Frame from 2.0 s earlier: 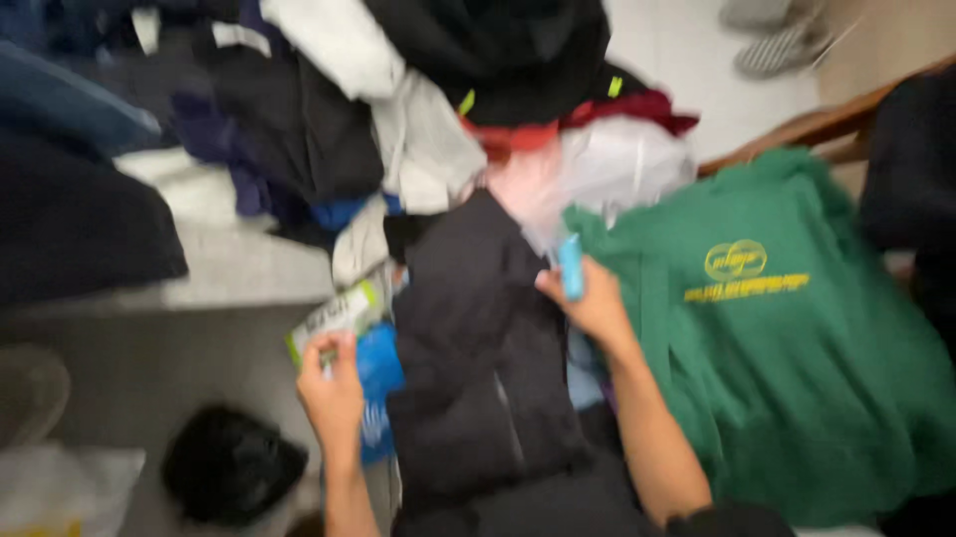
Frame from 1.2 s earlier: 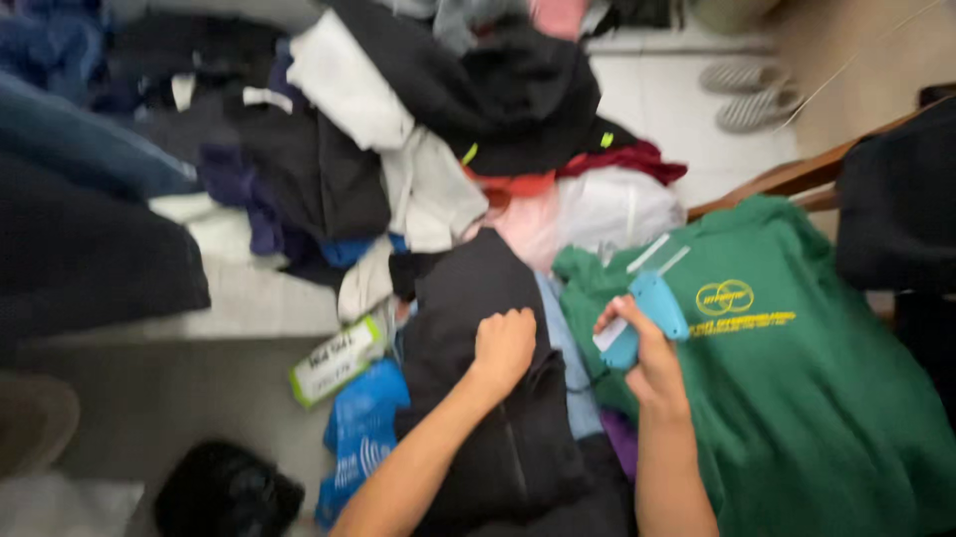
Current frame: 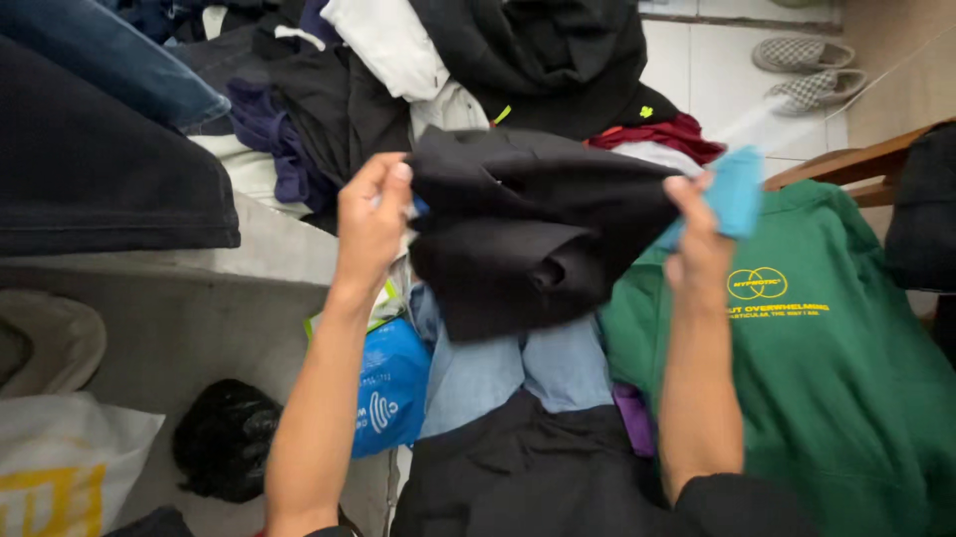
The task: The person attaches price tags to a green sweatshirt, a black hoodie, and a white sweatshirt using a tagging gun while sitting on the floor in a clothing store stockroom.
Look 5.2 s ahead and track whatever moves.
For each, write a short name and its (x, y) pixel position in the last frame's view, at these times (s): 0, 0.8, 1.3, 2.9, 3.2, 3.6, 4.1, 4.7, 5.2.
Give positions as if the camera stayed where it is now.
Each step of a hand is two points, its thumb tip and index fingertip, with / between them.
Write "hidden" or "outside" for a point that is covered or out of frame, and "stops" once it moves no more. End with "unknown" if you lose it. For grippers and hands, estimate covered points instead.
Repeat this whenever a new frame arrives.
black zip hoodie: (530, 231) (515, 310) (526, 317) (463, 303) (444, 341) (428, 345) (516, 333) (509, 338) (536, 145)
light blue tagging gun: (729, 194) (633, 398) (649, 277) (614, 277) (556, 247) (536, 278) (802, 326) (533, 245) outside
left hand: (404, 170)/(420, 162) (383, 372)/(384, 390) (504, 261)/(485, 250) (342, 354)/(365, 344) (355, 400)/(366, 392) (350, 363)/(355, 344) (377, 388)/(386, 354) (404, 430)/(405, 378) outside
right hand: (670, 184)/(694, 190) (589, 415)/(614, 407) (605, 280)/(617, 276) (569, 291)/(574, 286) (515, 272)/(530, 254) (540, 281)/(556, 276) (753, 318)/(802, 333) (523, 276)/(522, 243) outside

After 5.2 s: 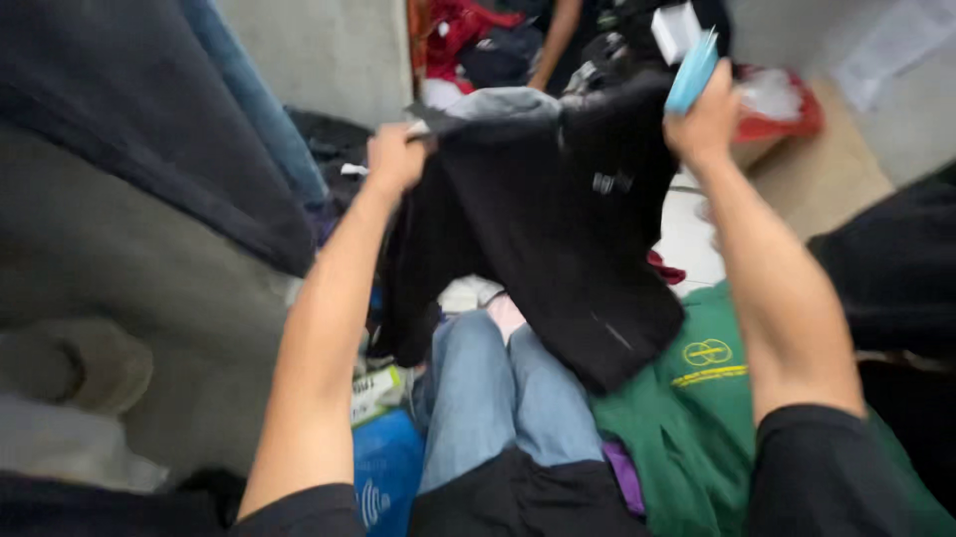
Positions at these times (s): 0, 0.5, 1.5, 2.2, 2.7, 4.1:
black zip hoodie: (538, 231) (569, 167) (551, 292) (522, 365) (519, 330) (533, 360)
light blue tagging gun: (692, 73) outside (760, 272) (556, 373) (597, 327) (686, 414)
left hand: (425, 141)/(427, 134) (474, 65)/(463, 74) (407, 304)/(429, 271) (509, 381)/(473, 367) (474, 304)/(466, 299) (495, 422)/(472, 427)
right hand: (671, 117)/(713, 75) (788, 10)/(807, 0) (712, 301)/(716, 284) (531, 384)/(564, 370) (590, 317)/(604, 316) (660, 421)/(672, 406)

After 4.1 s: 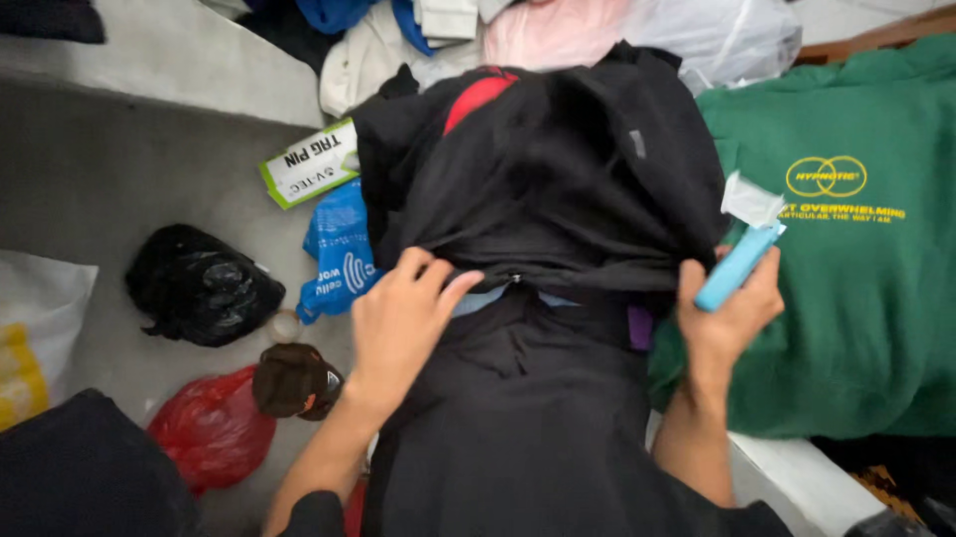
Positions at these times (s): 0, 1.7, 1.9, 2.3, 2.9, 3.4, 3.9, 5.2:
black zip hoodie: (545, 179) (600, 224) (590, 156) (570, 151) (561, 190) (564, 197) (541, 163) (529, 141)
light blue tagging gun: (736, 267) outside outside (653, 281) (730, 286) (802, 168) (646, 281) (723, 240)
left hand: (480, 287)/(449, 286) (409, 381)/(356, 393) (377, 38)/(335, 46) (447, 295)/(424, 234) (416, 307)/(425, 294) (422, 145)/(361, 61) (491, 228)/(498, 204) (638, 175)/(673, 168)
right hand: (696, 267)/(722, 254) outside (939, 63)/outside (672, 238)/(675, 251) (793, 222)/(817, 224) (755, 141)/(827, 99) (591, 288)/(646, 235) (653, 234)/(683, 221)

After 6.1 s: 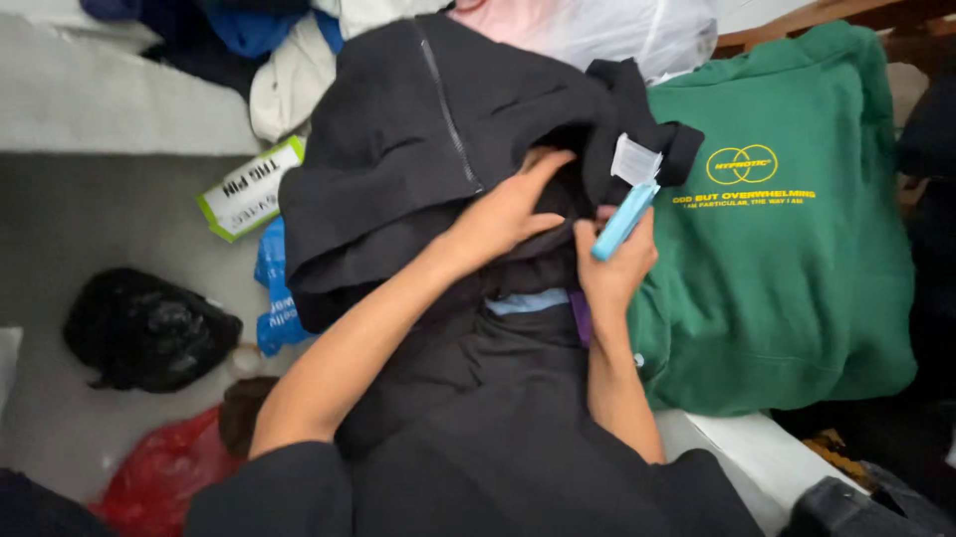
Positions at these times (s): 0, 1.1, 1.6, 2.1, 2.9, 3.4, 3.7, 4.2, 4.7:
black zip hoodie: (456, 157) (455, 182) (453, 188) (485, 185) (472, 193) (454, 214) stops
light blue tagging gun: (624, 219) (649, 268) (616, 262) (641, 269) (602, 274) (680, 315) (651, 321) (615, 337) (600, 342)
stack of white price tags: hidden hidden hidden hidden hidden (475, 387) (474, 383) (491, 327) (486, 325)
single white price tag: hidden hidden hidden hidden hidden hidden hidden (509, 310) (513, 291)
left hand: (555, 218)/(568, 151) (531, 287)/(542, 244) (539, 253)/(535, 248) (559, 272)/(581, 267) (543, 310)/(546, 307) (491, 393)/(505, 362) (480, 391)/(501, 349) (515, 327)/(516, 297) (505, 290)/(511, 291)
right hand: (580, 223)/(605, 213) (593, 272)/(616, 271) (574, 240)/(599, 248) (584, 265)/(604, 269) (556, 283)/(584, 271) (609, 297)/(638, 298) (588, 307)/(615, 308) (566, 341)/(566, 338) (567, 371)/(559, 377)

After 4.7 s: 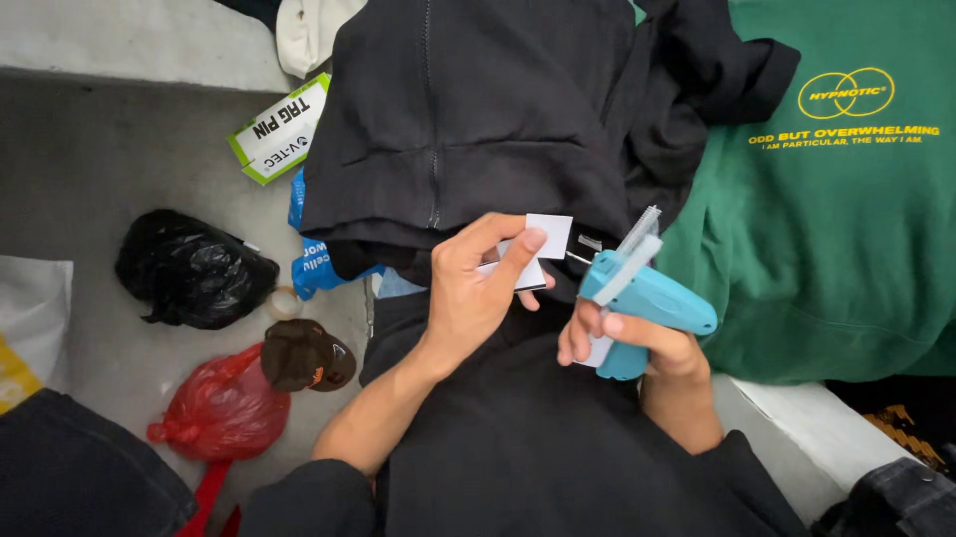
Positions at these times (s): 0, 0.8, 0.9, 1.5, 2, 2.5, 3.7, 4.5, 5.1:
light blue tagging gun: (645, 298) (639, 297) (643, 297) (643, 308) (649, 302) (660, 286) (662, 313) (637, 305) (624, 307)
single white price tag: (548, 236) (561, 237) (570, 236) (567, 238) (576, 255) (572, 246) (616, 293) (587, 273) (593, 273)
left hand: (539, 234)/(546, 237) (543, 249)/(544, 237) (555, 253)/(557, 241) (545, 248)/(545, 234) (559, 257)/(564, 250) (546, 255)/(557, 243) (567, 257)/(576, 245) (572, 249)/(579, 243) (575, 260)/(587, 259)
right hand: (604, 329)/(594, 335) (586, 316)/(578, 324) (595, 314)/(582, 321) (605, 333)/(586, 336) (623, 332)/(593, 341) (638, 308)/(612, 325) (629, 331)/(612, 277) (625, 309)/(592, 256) (633, 304)/(593, 265)

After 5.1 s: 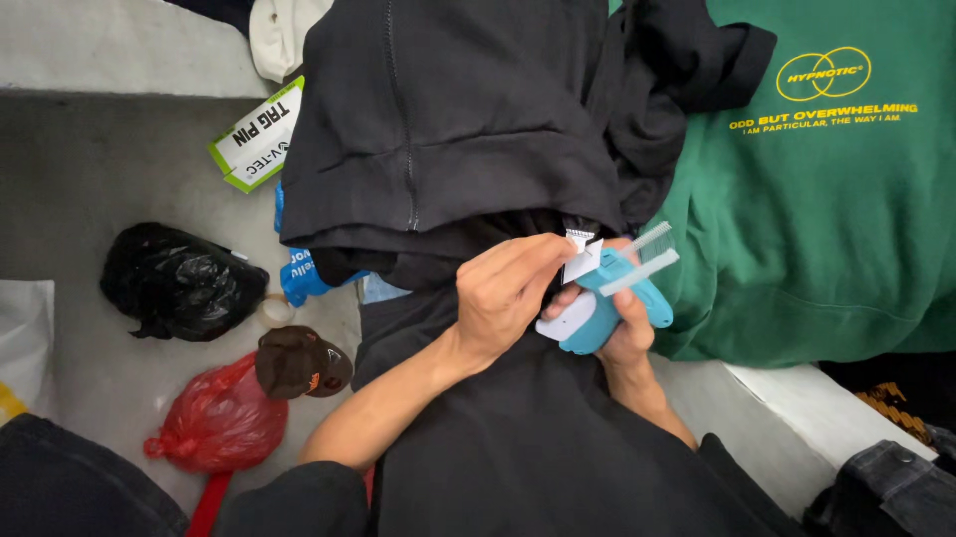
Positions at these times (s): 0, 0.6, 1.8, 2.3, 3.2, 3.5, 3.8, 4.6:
black zip hoodie: (466, 134) (462, 133) (469, 128) (481, 127) (457, 127) (450, 121) (439, 117) (468, 134)
light blue tagging gun: (615, 295) (608, 292) (599, 292) (602, 293) (651, 296) (675, 290) (796, 298) (647, 150)
single white price tag: (583, 263) (578, 261) (584, 255) (578, 257) (609, 263) (616, 239) (600, 218) (608, 234)
left hand: (562, 250)/(574, 248) (558, 248)/(571, 248) (555, 259)/(586, 251) (560, 253)/(581, 243) (599, 229)/(604, 218) (593, 221)/(593, 219) (546, 201)/(548, 195) (261, 116)/(308, 140)
right hand: (624, 292)/(583, 255) (615, 294)/(559, 281) (609, 289)/(567, 294) (625, 281)/(567, 286) (675, 284)/(617, 298) (693, 276)/(635, 293) (852, 281)/(763, 276) (590, 162)/(611, 147)

